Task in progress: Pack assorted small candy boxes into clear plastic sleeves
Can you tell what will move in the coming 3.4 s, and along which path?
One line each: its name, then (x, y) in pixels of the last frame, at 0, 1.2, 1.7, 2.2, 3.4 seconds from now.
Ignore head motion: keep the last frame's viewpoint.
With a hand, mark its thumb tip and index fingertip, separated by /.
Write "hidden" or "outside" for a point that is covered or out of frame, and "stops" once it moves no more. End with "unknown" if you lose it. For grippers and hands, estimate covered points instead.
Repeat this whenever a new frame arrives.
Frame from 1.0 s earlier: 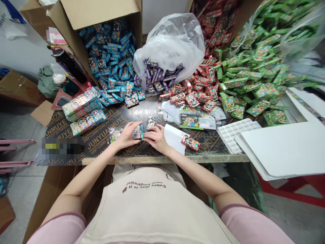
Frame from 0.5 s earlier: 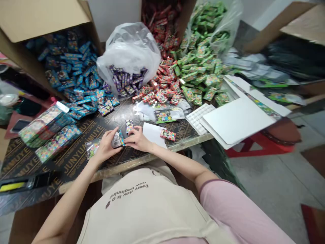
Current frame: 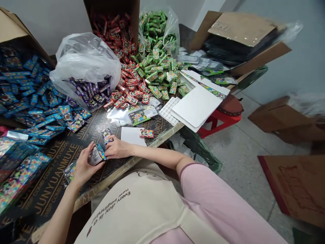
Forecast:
purple candy box: (107, 136) (107, 136) (107, 136) (107, 136) (100, 142)
left hand: (103, 160)/(92, 142) (100, 160)/(81, 145) (98, 155)/(86, 144) (88, 168)/(80, 155) (95, 162)/(82, 144)
right hand: (105, 158)/(106, 157) (92, 152)/(92, 149) unknown

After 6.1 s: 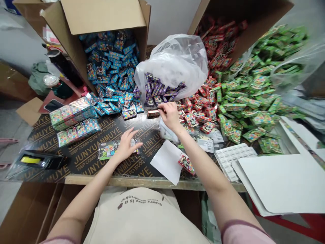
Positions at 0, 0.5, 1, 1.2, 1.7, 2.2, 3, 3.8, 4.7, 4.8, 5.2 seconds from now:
clear printed plastic sleeve: (118, 149) (116, 151) (116, 151) (116, 151) (118, 151) (121, 151) (120, 158) (121, 152) (119, 149) (119, 153) (118, 154)
red candy box: (154, 113) (139, 134) (142, 154) (138, 158) (144, 149) (150, 147) (151, 146) (144, 153) (154, 142) (150, 146) (140, 149)
left hand: (141, 144)/(139, 133) (135, 138)/(136, 137) (141, 153)/(142, 154) (140, 157)/(138, 155) (126, 159)/(129, 137) (129, 158)/(130, 134) (130, 166)/(131, 141) (131, 160)/(134, 135) (132, 158)/(132, 136) (141, 153)/(137, 138) (142, 151)/(142, 146)
right hand: (158, 111)/(155, 108) (141, 133)/(144, 117) (140, 163)/(142, 139) (138, 167)/(137, 144) (145, 154)/(143, 140) (142, 158)/(142, 142) (141, 164)/(138, 165) (143, 161)/(139, 144) (156, 147)/(160, 128) (150, 154)/(153, 134) (144, 162)/(145, 135)

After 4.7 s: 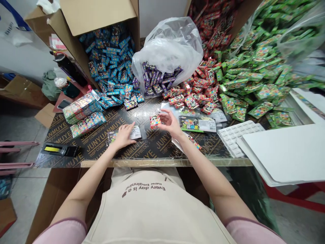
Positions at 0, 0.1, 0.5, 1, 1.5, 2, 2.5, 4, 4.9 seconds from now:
clear printed plastic sleeve: (125, 134) (125, 136) (123, 135) (124, 134) (129, 129) (132, 129) (133, 129) (133, 126) (144, 142)
red candy box: (155, 121) (151, 125) (143, 129) (147, 123) (150, 125) hidden hidden hidden hidden
green candy box: hidden hidden hidden hidden hidden (235, 100) (155, 125) (141, 116) hidden
left hand: (137, 141)/(135, 122) (144, 134)/(140, 122) (144, 130)/(145, 128) (133, 142)/(130, 122) (136, 135)/(130, 116) (145, 133)/(148, 126) (158, 129)/(155, 133) (139, 134)/(129, 115) (143, 125)/(141, 126)
right hand: (157, 126)/(160, 110) (152, 132)/(153, 114) (147, 140)/(146, 116) (147, 130)/(147, 116) (144, 136)/(142, 118) (228, 104)/(245, 95) (162, 132)/(160, 114) (150, 121)/(157, 107) (151, 125)/(151, 124)

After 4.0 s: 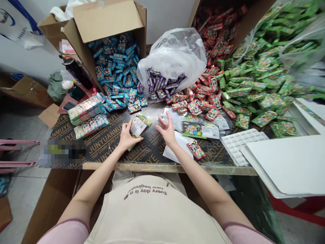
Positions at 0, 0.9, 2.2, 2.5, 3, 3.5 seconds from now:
clear printed plastic sleeve: (136, 130) (148, 147) (154, 151) (153, 152) (152, 151) (149, 152)
left hand: (142, 138)/(133, 119) (148, 130)/(145, 130) (152, 137)/(153, 137) (151, 136)/(152, 137) (150, 137)/(153, 139) (150, 139)/(148, 140)
right hand: (154, 125)/(161, 112) (155, 130)/(155, 129) (188, 140)/(190, 142) (189, 142)/(189, 145) (172, 132)/(177, 131) (147, 136)/(147, 126)

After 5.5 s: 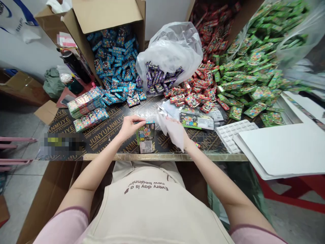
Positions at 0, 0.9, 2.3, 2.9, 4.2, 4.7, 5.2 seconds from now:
clear printed plastic sleeve: (146, 136) (147, 137) (148, 137) (147, 137) (88, 116) (90, 116) (92, 116)
white sticker sheet: (173, 131) (164, 131) (175, 114) (175, 114) (175, 114) (177, 116) (177, 118)
left hand: (146, 122)/(146, 122) (147, 124)/(144, 126) (146, 126)/(150, 125) (145, 128)/(144, 127) (99, 121)/(97, 114) unknown
right hand: (169, 132)/(167, 129) (165, 126)/(163, 128) (158, 112)/(162, 112) (144, 124)/(143, 116) (165, 123)/(165, 123) (191, 119)/(194, 115) (188, 113)/(195, 108)

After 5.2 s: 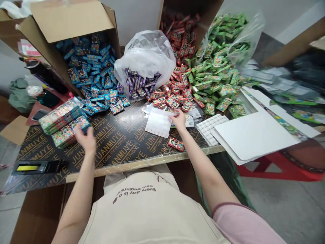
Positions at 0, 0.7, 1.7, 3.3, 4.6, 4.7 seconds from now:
white sticker sheet: (159, 122) (149, 140) (163, 130) (170, 135) (179, 142) (179, 142)
red candy box: (176, 144) (176, 144) (176, 144) (187, 135) (179, 137) (179, 137)
clear printed plastic sleeve: (180, 121) (180, 121) (180, 121) (180, 121) (173, 116) (170, 113)
left hand: (91, 128)/(85, 123) (144, 129)/(136, 117) (152, 128)/(149, 127) (155, 129)/(151, 132) (140, 137)/(138, 137) (138, 135)/(136, 135)
right hand: (169, 115)/(175, 109) (148, 135)/(151, 135) (161, 122)/(162, 124) (187, 138)/(192, 130) (169, 105)/(173, 108) (168, 100)/(171, 104)

